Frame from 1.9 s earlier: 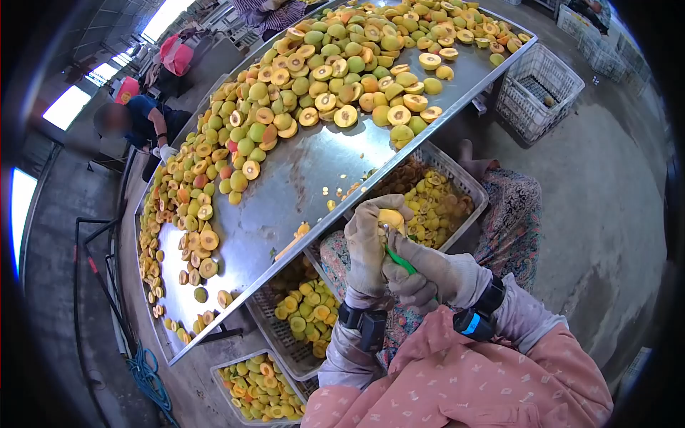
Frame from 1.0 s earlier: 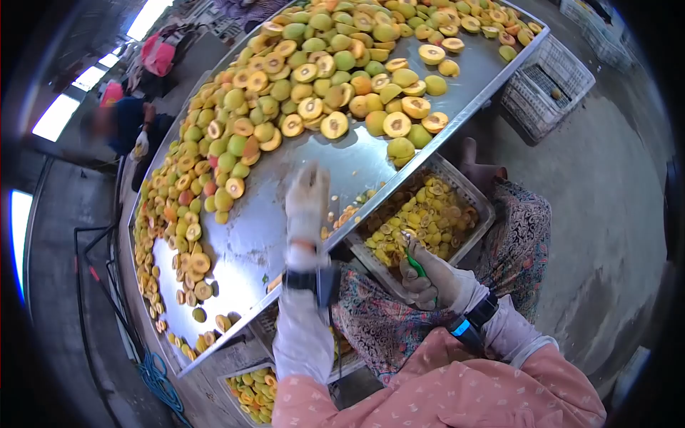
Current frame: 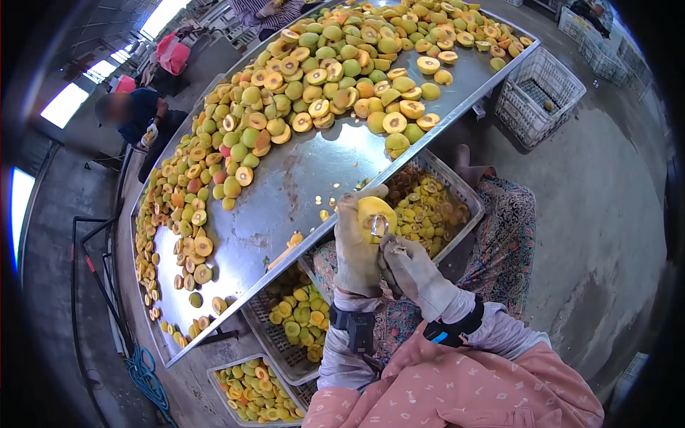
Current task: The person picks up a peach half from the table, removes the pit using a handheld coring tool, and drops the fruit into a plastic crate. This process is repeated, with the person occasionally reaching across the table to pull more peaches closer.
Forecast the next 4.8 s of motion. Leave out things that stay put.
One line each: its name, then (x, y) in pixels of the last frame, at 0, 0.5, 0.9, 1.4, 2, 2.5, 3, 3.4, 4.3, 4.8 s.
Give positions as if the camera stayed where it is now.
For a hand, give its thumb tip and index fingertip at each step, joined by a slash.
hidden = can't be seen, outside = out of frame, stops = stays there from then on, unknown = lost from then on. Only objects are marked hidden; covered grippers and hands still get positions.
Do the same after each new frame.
green-handled coring tool: (384, 244) (380, 257) (388, 278) (387, 265) (391, 235) (401, 231) (383, 239) (384, 251) (377, 274) (377, 239)
yellow peach half: (376, 218) (372, 239) (382, 234) (303, 266) hidden hidden hidden hidden hidden hidden
yellow peach half: (302, 122) (302, 122) (302, 122) (302, 122) (302, 122) (330, 155) (375, 219) (374, 233) (351, 245) hidden
yellow peach half: (323, 120) (323, 120) (323, 120) (323, 120) (323, 120) (342, 119) (347, 119) stops
left hand: (372, 205)/(379, 193) (342, 223)/(369, 210) (355, 216)/(377, 210) (304, 257)/(303, 250) (312, 135)/(298, 129) (331, 151)/(324, 138) (348, 199)/(368, 189) (349, 215)/(373, 205) (338, 230)/(348, 225) (347, 176)/(332, 161)
right hand: (381, 252)/(378, 259) (378, 257)/(377, 269) (391, 251)/(398, 295) (391, 240)/(396, 282) (392, 225)/(389, 246) (395, 233)/(396, 244) (383, 246)/(380, 252) (384, 258)/(381, 261) (381, 248)/(386, 284) (379, 225)/(379, 251)

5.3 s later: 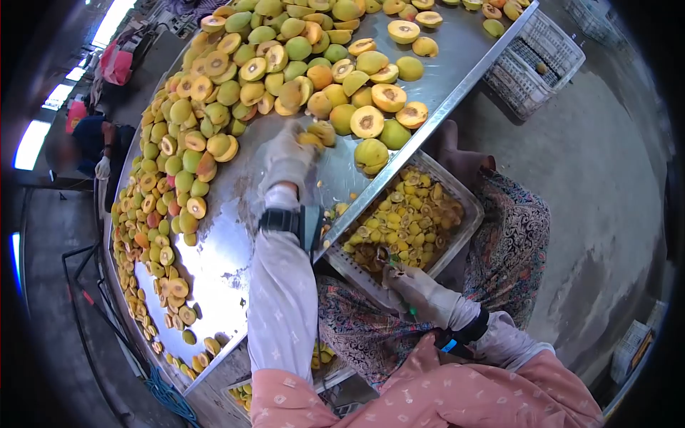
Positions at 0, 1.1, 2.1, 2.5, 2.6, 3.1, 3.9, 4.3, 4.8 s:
green-handled coring tool: (393, 270) (371, 351) (367, 357) (358, 402) (372, 407) (366, 373) (380, 294) (361, 279) (351, 339)
yellow peach half: (308, 142) (353, 382) (355, 373) (351, 380) (359, 360) (353, 341) hidden hidden hidden
yellow peach half: (322, 134) (309, 177) (309, 177) (309, 177) (309, 177) (309, 177) (309, 177) (322, 253) (329, 364)
left hand: (307, 145)/(298, 135) (319, 394)/(346, 355) (320, 378)/(349, 352) (322, 366)/(370, 366) (322, 358)/(365, 346) (324, 331)/(361, 324) (302, 177)/(273, 156) (321, 250)/(329, 229) (275, 360)/(329, 317)
right hand: (386, 274)/(386, 284) (364, 366)/(357, 349) (363, 368)/(352, 369) (368, 408)/(378, 415) (373, 401)/(387, 414) (365, 353)/(380, 387) (381, 269)/(378, 304) (362, 292)/(356, 291) (347, 351)/(353, 341)

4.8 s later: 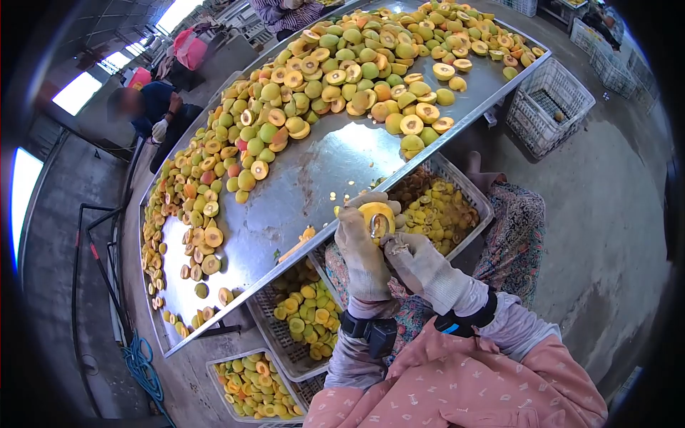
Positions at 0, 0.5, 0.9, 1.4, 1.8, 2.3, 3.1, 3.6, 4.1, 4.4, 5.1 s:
green-handled coring tool: (385, 242) (386, 258) (389, 253) (391, 258) (394, 271) (404, 257) (433, 223) (409, 223) (399, 249) (399, 252) (402, 259)
yellow peach half: (377, 220) (378, 230) (388, 232) (392, 235) (394, 240) hidden hidden hidden hidden hidden hidden
yellow peach half: hidden hidden hidden hidden (363, 103) (363, 103) (369, 95) (397, 185) (395, 251) (404, 255) (416, 247)
left hand: (339, 207)/(380, 197) (355, 212)/(380, 204) (367, 211)/(392, 207) (368, 210)/(406, 219) (367, 213)/(410, 222) (295, 256)/(287, 253) (386, 112)/(369, 107) (379, 189)/(394, 178) (373, 221)/(392, 208) (366, 221)/(398, 209) (388, 220)/(401, 214)
right hand: (383, 243)/(385, 253) (382, 261)/(381, 283) (386, 251)/(382, 280) (399, 251)/(398, 285) (397, 250)/(406, 289) (401, 234)/(411, 275) (429, 221)/(429, 239) (406, 226)/(400, 245) (396, 254)/(391, 260) (394, 261)/(388, 264) (397, 262)/(392, 283)

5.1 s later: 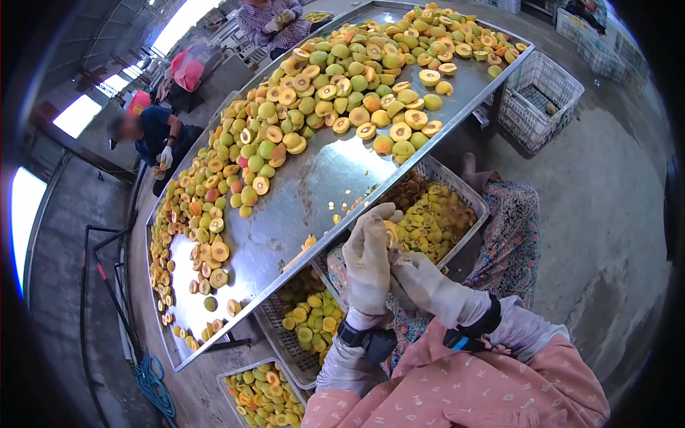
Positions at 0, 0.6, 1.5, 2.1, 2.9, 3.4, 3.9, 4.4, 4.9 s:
green-handled coring tool: (394, 256) (404, 277) (402, 255) (415, 244) (397, 240) (388, 248) (383, 255) (395, 268) (398, 261)
yellow peach half: (390, 233) (393, 236) (291, 260) hidden hidden hidden hidden hidden hidden
yellow peach half: (366, 131) (366, 131) (366, 131) (369, 126) (382, 211) (369, 229) (379, 237) (389, 233) (353, 241)
left hand: (375, 218)/(389, 213) (377, 218)/(398, 224) (289, 254)/(276, 252) (371, 130)/(361, 121) (377, 214)/(378, 194) (346, 226)/(371, 212) (363, 221)/(386, 222) (378, 216)/(396, 223) (338, 230)/(355, 230)
right hand: (390, 259)/(386, 280) (404, 255)/(408, 286) (398, 236)/(408, 271) (415, 231)/(415, 251) (402, 217)/(393, 241) (382, 258)/(380, 258) (384, 252)/(380, 274) (396, 246)/(403, 278) (397, 241)/(406, 275)

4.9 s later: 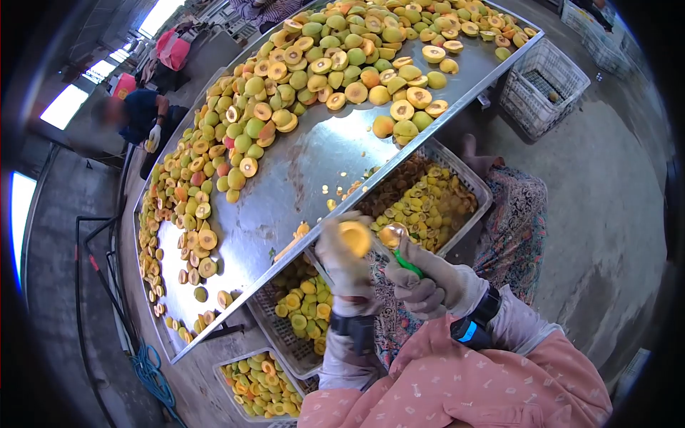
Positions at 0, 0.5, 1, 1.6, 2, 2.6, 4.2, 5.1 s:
green-handled coring tool: (405, 261) (437, 228) (423, 207) (394, 232) (395, 242) (389, 245) (382, 258) (395, 268)
orange-blushed peach half: (383, 126) (383, 126) (382, 153) (385, 215) (368, 216) (374, 229) (386, 235) (343, 243)
left hand: (336, 223)/(355, 222) (379, 143)/(374, 120) (379, 157)/(386, 137) (359, 202)/(379, 181) (361, 209)/(378, 193) (341, 216)/(368, 192) (360, 213)/(388, 210) (318, 234)/(348, 221)
right hand: (404, 238)/(413, 277) (436, 208)/(435, 235) (427, 198)/(421, 228) (394, 235)/(385, 248) (400, 242)/(390, 256) (389, 253)/(385, 255) (387, 251)/(393, 285) (391, 240)/(400, 277)

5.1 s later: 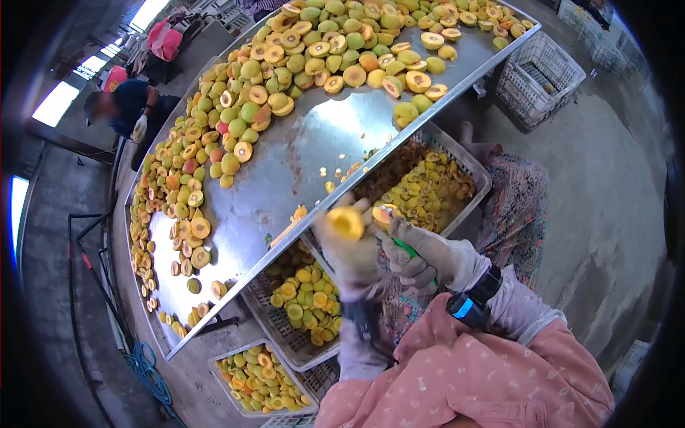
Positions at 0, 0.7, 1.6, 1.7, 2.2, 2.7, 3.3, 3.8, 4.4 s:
green-handled coring tool: (404, 246) (401, 222) (400, 206) (403, 210) (396, 232) (407, 235) (416, 218) (428, 179) (374, 149)
yellow peach half: (243, 151) (243, 151) (386, 188) (389, 194) (396, 207) (387, 203) hidden hidden hidden
yellow-green peach half: (405, 112) (405, 112) (405, 112) (405, 112) (405, 112) (405, 112) (405, 112) (376, 111) (344, 151)
left hand: (320, 215)/(350, 201) (262, 149)/(252, 145) (365, 166)/(388, 166) (359, 168)/(390, 169) (369, 186)/(396, 179) (365, 186)/(391, 181) (393, 130)/(383, 109) (362, 100)/(363, 101) (318, 136)/(346, 146)
right hand: (400, 216)/(409, 256) (395, 201)/(396, 226) (399, 229)/(394, 212) (398, 237)/(394, 220) (394, 235)/(389, 251) (412, 211)/(418, 252) (415, 201)/(417, 222) (429, 171)/(424, 195) (366, 147)/(372, 154)

